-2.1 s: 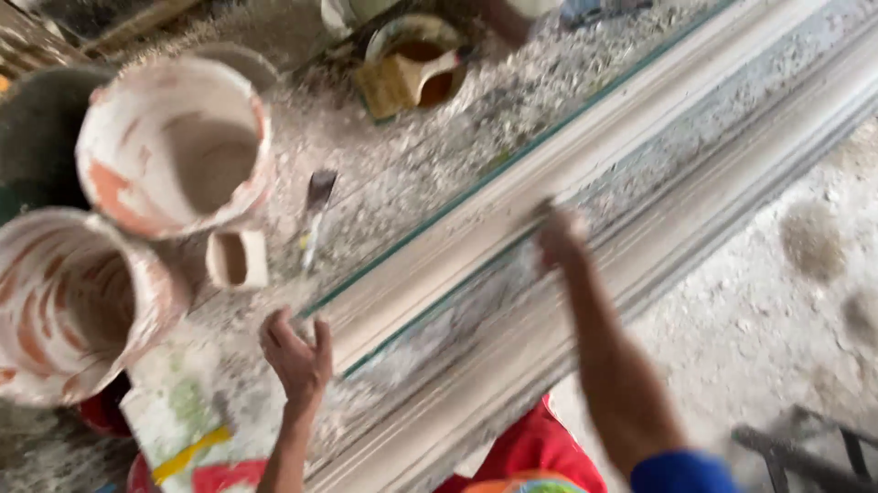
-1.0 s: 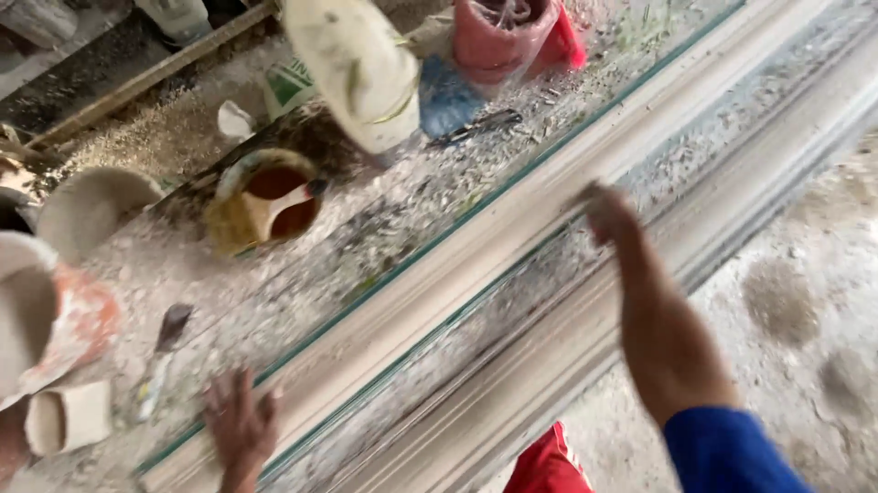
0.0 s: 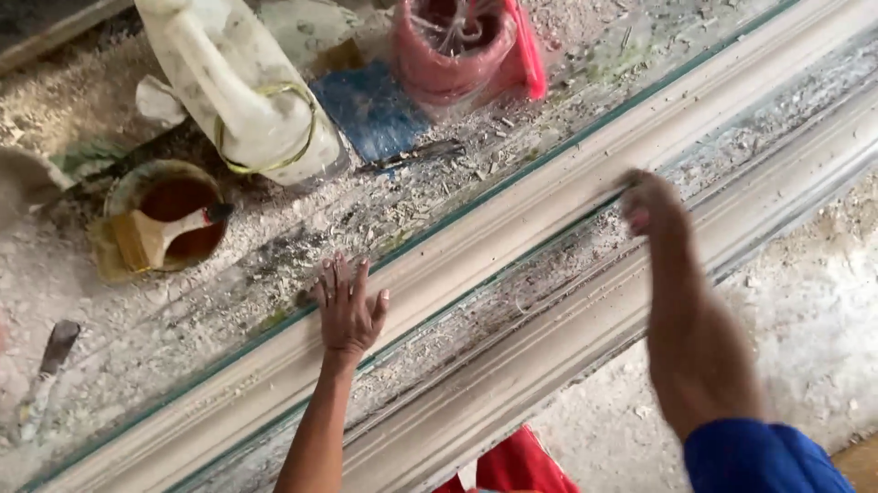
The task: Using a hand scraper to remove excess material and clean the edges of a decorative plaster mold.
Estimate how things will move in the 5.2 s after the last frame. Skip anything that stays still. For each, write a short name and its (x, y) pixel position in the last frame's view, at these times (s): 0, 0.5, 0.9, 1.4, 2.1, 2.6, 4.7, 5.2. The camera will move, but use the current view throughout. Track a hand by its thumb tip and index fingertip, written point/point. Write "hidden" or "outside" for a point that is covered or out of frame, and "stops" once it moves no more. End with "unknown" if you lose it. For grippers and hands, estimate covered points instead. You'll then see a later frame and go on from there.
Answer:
red-handled metal hand scraper: (632, 199) (575, 223) (784, 80) (634, 180) (688, 151) (820, 59) (798, 51) (750, 85)
left hand: (388, 287)/(365, 254) (379, 297)/(357, 262) (403, 249)/(388, 229) (578, 161)/(550, 136) (573, 171)/(543, 148) (586, 136)/(570, 112) unknown
right hand: (618, 186)/(614, 192) (573, 218)/(575, 211) (773, 76)/(778, 78) (647, 160)/(643, 164) (693, 151)/(678, 145) (815, 49)/(801, 65) (835, 25)/(816, 34) (755, 72)/(737, 91)

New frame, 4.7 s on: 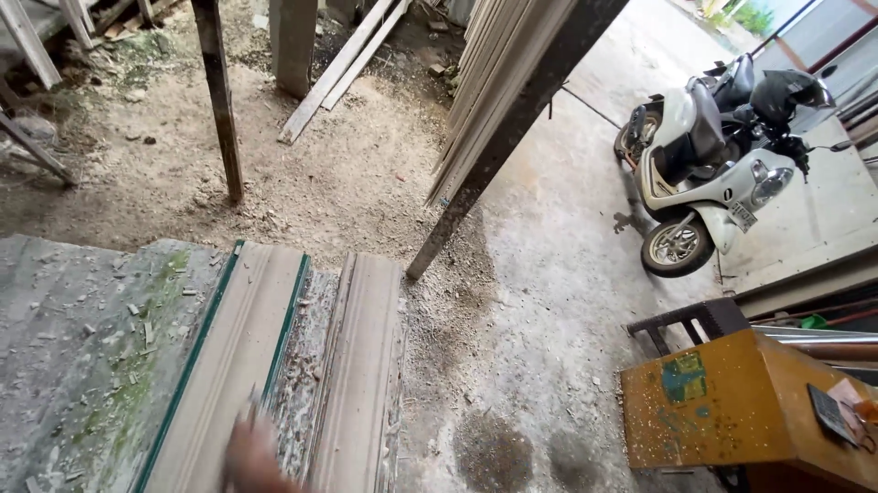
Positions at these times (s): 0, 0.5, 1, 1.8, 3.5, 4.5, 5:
red-handled metal hand scraper: (251, 418) (267, 415) (355, 238) (408, 151) (400, 144) outside (294, 378)
right hand: (259, 377)/(260, 376) (255, 413)/(266, 420) (361, 234)/(352, 233) (393, 176)/(397, 175) (379, 172)/(403, 167) outside (298, 391)/(279, 410)

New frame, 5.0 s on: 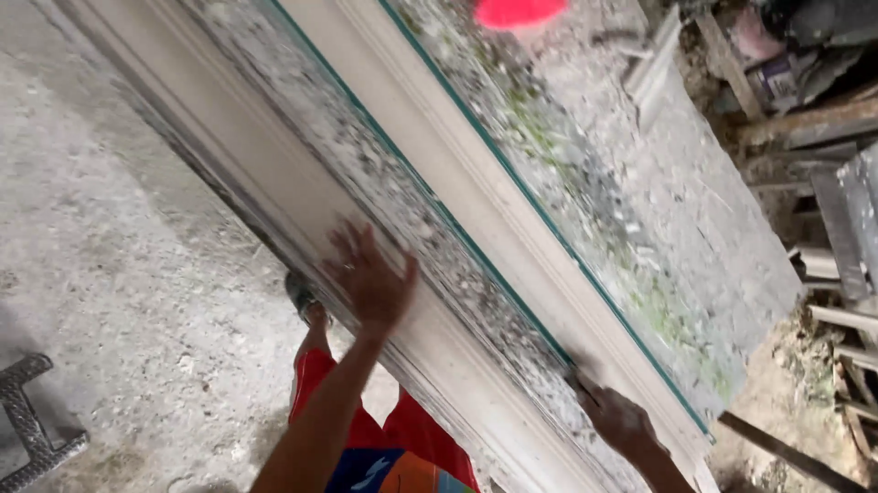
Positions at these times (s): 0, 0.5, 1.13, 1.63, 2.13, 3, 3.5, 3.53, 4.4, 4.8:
red-handled metal hand scraper: (598, 400) (323, 43) outside outside outside (613, 465) outside outside outside (573, 486)
left hand: (408, 249)/(362, 220) (321, 251)/(336, 217) outside unknown
right hand: (583, 394)/(576, 369) (286, 30)/(311, 41) outside outside outside (606, 451)/(609, 427) outside outside outside outside

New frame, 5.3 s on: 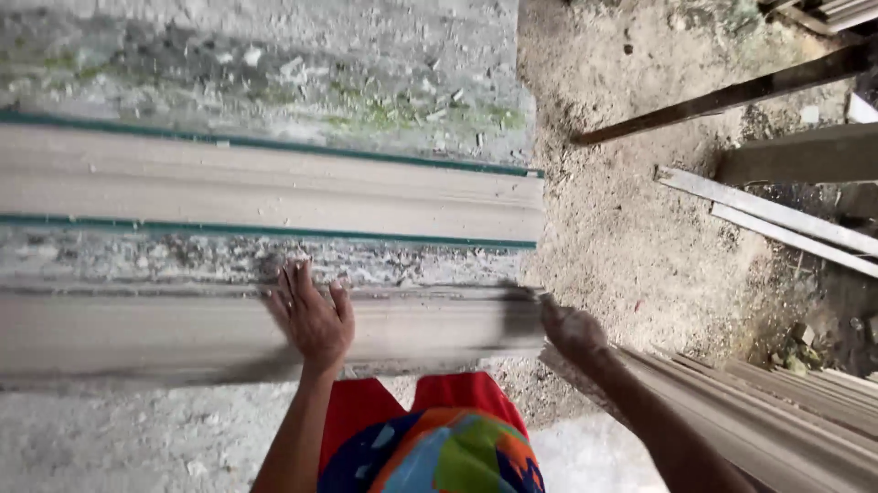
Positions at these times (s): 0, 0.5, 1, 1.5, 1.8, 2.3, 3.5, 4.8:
red-handled metal hand scraper: (553, 312) (572, 309) (551, 294) (445, 299) (343, 290) (312, 297) outside outside
left hand: (337, 283)/(306, 263) (307, 304)/(239, 320) (321, 319)/(236, 327) (317, 328)/(236, 330) (328, 324)/(244, 321) (152, 317)/(47, 343) outside outside
right hand: (548, 339)/(545, 318) (567, 320)/(557, 304) (528, 307)/(517, 294) (430, 313)/(429, 300) (328, 306)/(342, 289) (294, 316)/(300, 299) outside outside

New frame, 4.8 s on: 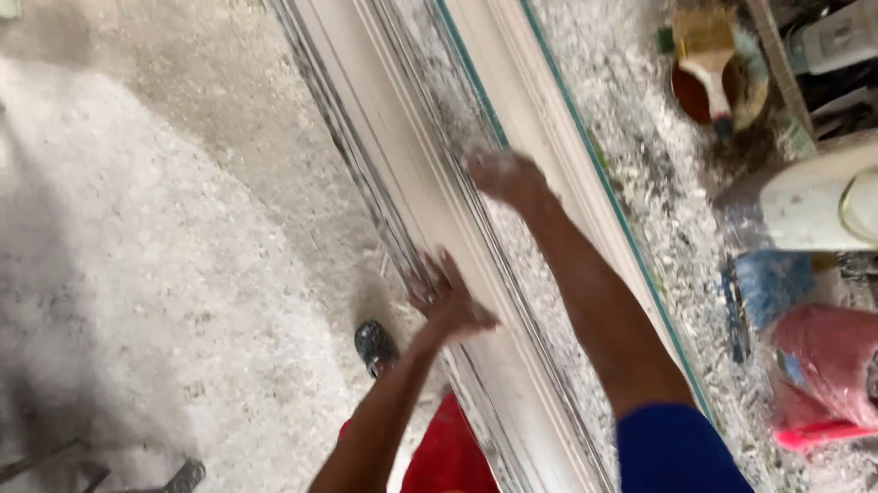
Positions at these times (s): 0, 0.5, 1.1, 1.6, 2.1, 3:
red-handled metal hand scraper: (487, 164) (460, 109) (415, 19) (398, 3) outside outside
left hand: (503, 321)/(441, 243) (496, 327)/(439, 261) outside outside outside outside
right hand: (548, 303)/(528, 294) (456, 107)/(431, 100) (396, 17)/(408, 16) outside outside outside

